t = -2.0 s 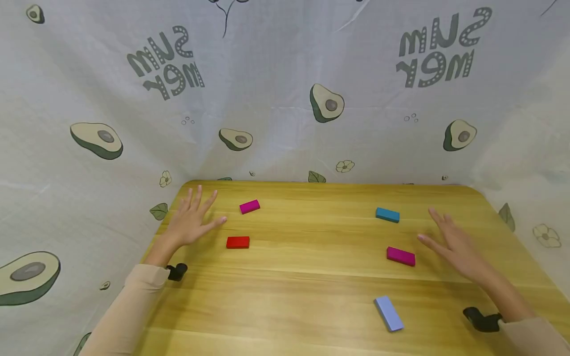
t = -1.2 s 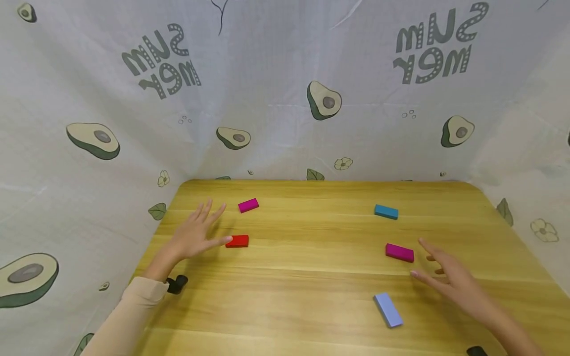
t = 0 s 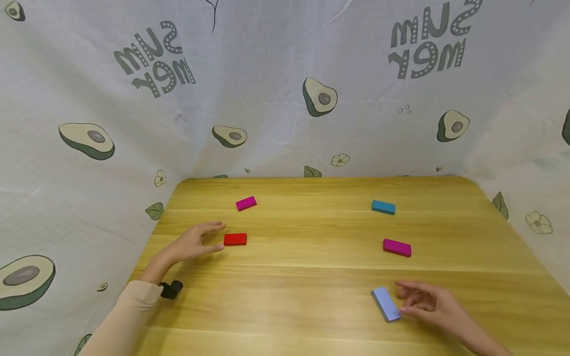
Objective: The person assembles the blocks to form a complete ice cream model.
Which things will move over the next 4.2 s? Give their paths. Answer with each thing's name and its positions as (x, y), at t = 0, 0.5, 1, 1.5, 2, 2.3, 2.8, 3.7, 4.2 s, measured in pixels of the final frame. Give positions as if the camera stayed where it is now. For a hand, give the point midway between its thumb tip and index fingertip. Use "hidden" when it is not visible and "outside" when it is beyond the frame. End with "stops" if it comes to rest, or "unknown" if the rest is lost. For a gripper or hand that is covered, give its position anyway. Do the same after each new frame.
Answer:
pale blue rectangular block: (386, 304) (386, 304) (386, 304) (385, 303) (382, 302) (379, 299) (376, 297) (364, 292) (360, 289)
right hand: (410, 299) (408, 302) (406, 304) (401, 303) (398, 300) (398, 300) (392, 297) (380, 294) (375, 291)

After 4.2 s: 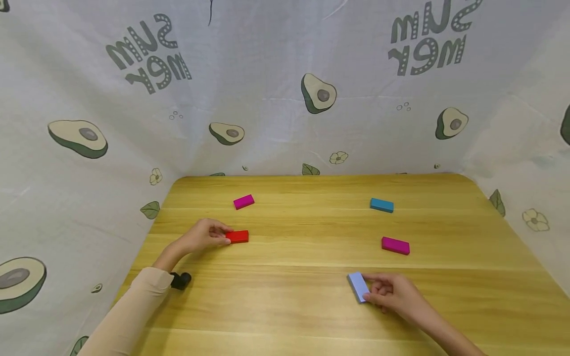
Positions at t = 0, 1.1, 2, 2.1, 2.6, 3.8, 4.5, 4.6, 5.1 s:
red rectangular block: (237, 236) (243, 236) (249, 235) (250, 235) (257, 235) (276, 239) (287, 243) stops
pale blue rectangular block: (359, 288) (342, 278) (334, 276) (332, 275) (329, 273) (323, 269) stops
left hand: (240, 238) (246, 238) (252, 237) (254, 237) (262, 238) (280, 241) (292, 244) stops
right hand: (374, 289) (357, 280) (348, 277) (346, 277) (344, 275) (337, 271) stops

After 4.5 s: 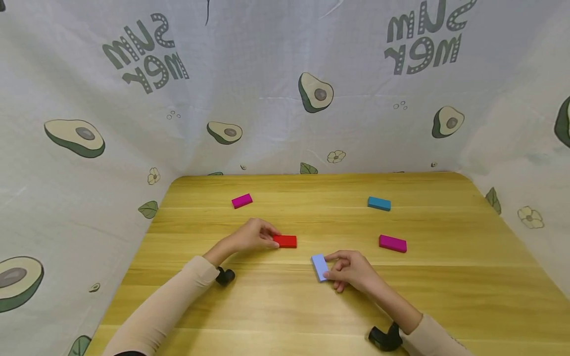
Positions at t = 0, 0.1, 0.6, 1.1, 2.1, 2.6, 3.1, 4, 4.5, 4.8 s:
pale blue rectangular block: (321, 268) (321, 268) (317, 268) (313, 267) (301, 265) (297, 262) stops
right hand: (335, 270) (334, 270) (331, 269) (326, 269) (314, 268) (310, 267) stops

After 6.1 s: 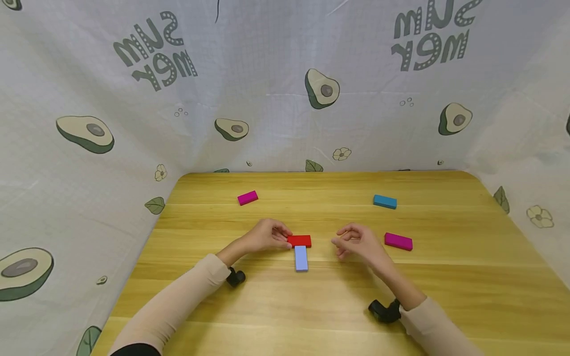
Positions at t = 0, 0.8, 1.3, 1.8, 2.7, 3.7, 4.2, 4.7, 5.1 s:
right hand: (346, 239) (394, 214) (414, 218) (422, 227) (424, 238) (422, 243) (421, 243) (419, 244) (412, 241)

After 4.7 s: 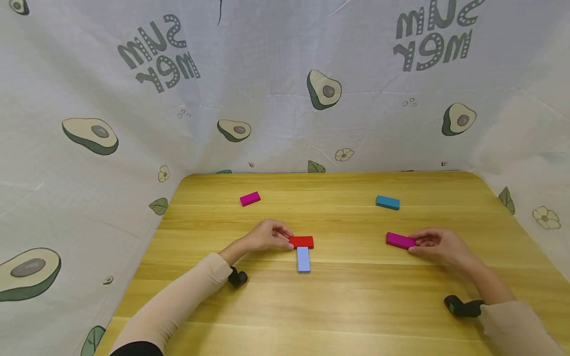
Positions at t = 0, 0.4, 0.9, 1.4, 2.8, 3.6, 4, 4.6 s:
magenta rectangular block: (400, 241) (394, 239) (384, 235) (380, 233) (368, 230) (359, 228) (357, 229) (351, 229)
right hand: (422, 245) (415, 242) (405, 238) (400, 236) (388, 234) (379, 231) (377, 231) (370, 232)

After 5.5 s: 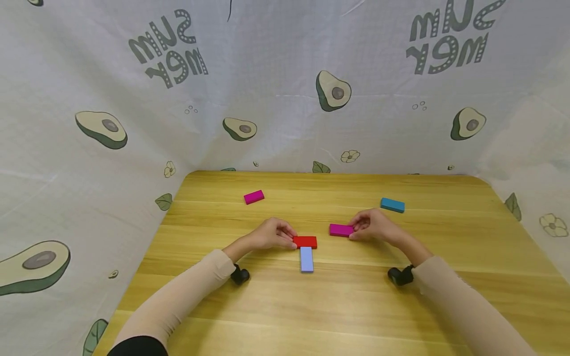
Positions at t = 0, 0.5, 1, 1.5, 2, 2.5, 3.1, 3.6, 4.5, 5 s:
magenta rectangular block: (342, 230) (335, 229) (330, 230) (327, 230) (323, 231) (320, 231) (316, 232) (312, 231) (307, 231) (306, 231)
right hand: (361, 234) (355, 232) (349, 232) (345, 233) (342, 234) (338, 234) (335, 234) (332, 233) (326, 231) (325, 232)

